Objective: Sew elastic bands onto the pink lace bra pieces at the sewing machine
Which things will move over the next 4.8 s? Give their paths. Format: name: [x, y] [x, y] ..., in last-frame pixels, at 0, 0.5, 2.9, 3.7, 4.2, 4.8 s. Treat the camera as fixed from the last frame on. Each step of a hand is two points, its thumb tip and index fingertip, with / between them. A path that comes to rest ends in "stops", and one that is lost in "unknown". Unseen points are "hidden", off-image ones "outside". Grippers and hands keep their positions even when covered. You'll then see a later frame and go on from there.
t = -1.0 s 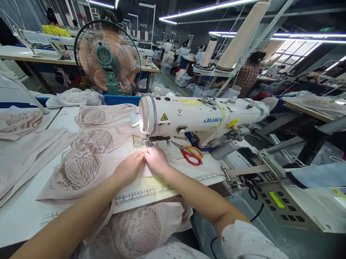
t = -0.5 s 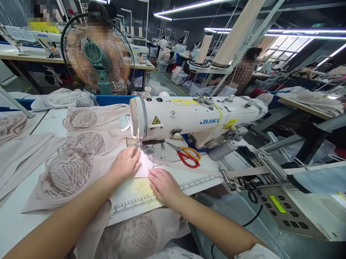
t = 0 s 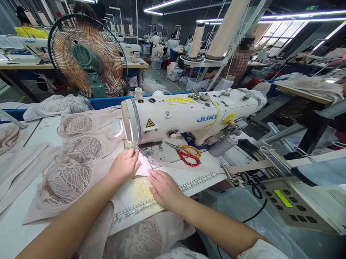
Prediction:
pink lace bra piece: [78, 180] [85, 179] [80, 203] [100, 192] [91, 189] [91, 185]
left hand: [138, 161]/[138, 154] [135, 172]/[142, 166] [50, 166]/[46, 177] [129, 148]/[130, 150] [135, 164]/[139, 157] [136, 160]/[139, 154]
right hand: [151, 187]/[146, 177] [141, 182]/[139, 173] [146, 171]/[142, 174] [130, 187]/[127, 174] [143, 185]/[141, 174] [147, 185]/[144, 176]

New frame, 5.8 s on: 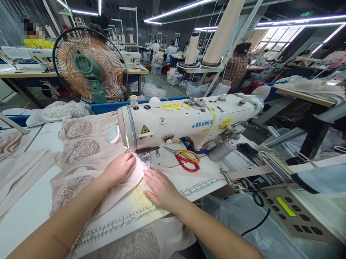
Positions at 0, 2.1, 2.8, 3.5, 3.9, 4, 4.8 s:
pink lace bra piece: [86, 187] hidden [86, 148] stops
pink lace bra piece: [143, 241] outside outside outside [56, 211] [53, 209] [62, 204]
right hand: [144, 192]/[141, 178] [162, 246]/[157, 239] [175, 252]/[181, 257] [165, 205]/[173, 197] [144, 177]/[139, 175] [141, 177]/[137, 176] [155, 202]/[150, 198]

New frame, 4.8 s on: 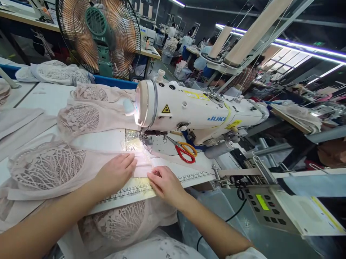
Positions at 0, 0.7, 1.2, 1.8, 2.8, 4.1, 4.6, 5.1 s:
pink lace bra piece: [59, 167] [67, 159] [70, 154] [74, 149] [71, 146] [67, 196] [57, 172] [70, 165]
left hand: [133, 170]/[137, 162] [141, 153]/[138, 145] [136, 151]/[137, 152] [126, 158]/[138, 153] [125, 141]/[133, 139] unknown
right hand: [152, 182]/[147, 177] [144, 184]/[142, 169] [137, 177]/[138, 162] [139, 174]/[139, 164] [138, 174]/[135, 167] [163, 168]/[163, 176] [104, 223]/[105, 201] [116, 182]/[117, 179]

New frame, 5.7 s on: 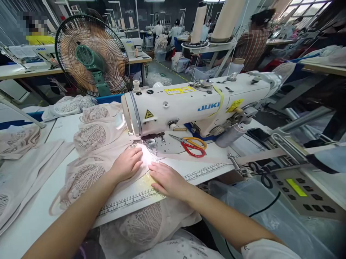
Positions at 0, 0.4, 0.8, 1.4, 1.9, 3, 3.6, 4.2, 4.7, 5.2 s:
pink lace bra piece: [89, 180] [89, 180] [89, 179] [91, 180] [92, 183] [92, 179] [92, 179] [91, 167] [91, 162] [93, 143]
left hand: [140, 161]/[143, 154] [144, 159]/[145, 154] [146, 162]/[146, 154] [146, 156]/[146, 152] [145, 155]/[145, 154] [143, 153]/[143, 151] [141, 165]/[148, 160] [136, 152]/[143, 148] [114, 174]/[114, 165] [108, 190]/[113, 178]
right hand: [151, 184]/[149, 176] [152, 189]/[149, 178] [152, 185]/[150, 175] [152, 185]/[150, 173] [151, 185]/[148, 169] [152, 185]/[149, 169] [153, 184]/[151, 169] [152, 182]/[150, 168] [154, 181]/[150, 168] [180, 219]/[173, 211]

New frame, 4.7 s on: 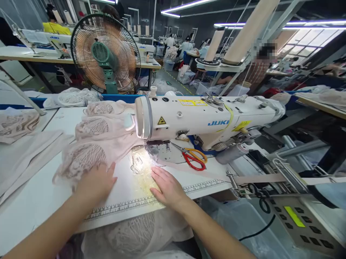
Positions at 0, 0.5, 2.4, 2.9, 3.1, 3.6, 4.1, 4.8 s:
pink lace bra piece: [89, 158] [93, 137] stops
pink lace bra piece: [132, 234] [136, 237] [94, 183] [89, 176] [92, 169] [86, 169] stops
left hand: [111, 174]/[112, 165] [104, 192]/[110, 179] unknown
right hand: [151, 188]/[149, 174] [173, 233]/[167, 223] [136, 174]/[138, 176] [131, 170]/[128, 168] [137, 161]/[133, 160] [151, 175]/[149, 175] [156, 201]/[152, 186] [150, 196]/[148, 180]

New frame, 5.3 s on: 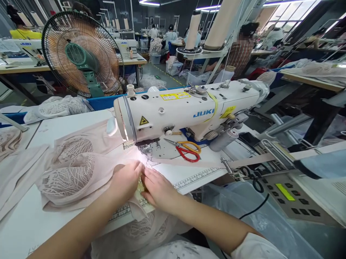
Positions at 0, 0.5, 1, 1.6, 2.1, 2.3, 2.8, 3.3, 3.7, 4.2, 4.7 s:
pink lace bra piece: [78, 178] [77, 179] [80, 175] [75, 174] [80, 176] [92, 198] [84, 202] [101, 193] [95, 195] [93, 193] [93, 189]
left hand: [134, 173]/[141, 170] [127, 169]/[139, 164] [125, 161]/[136, 157] [116, 160]/[124, 153] [74, 185]/[82, 173] unknown
right hand: [141, 194]/[140, 177] [142, 192]/[139, 179] [141, 193]/[140, 180] [131, 194]/[136, 186] [141, 189]/[137, 190] [150, 186]/[148, 188] [149, 163]/[145, 161] [125, 191]/[126, 171] [130, 184]/[127, 166] [144, 188]/[140, 174] [145, 184]/[142, 172]

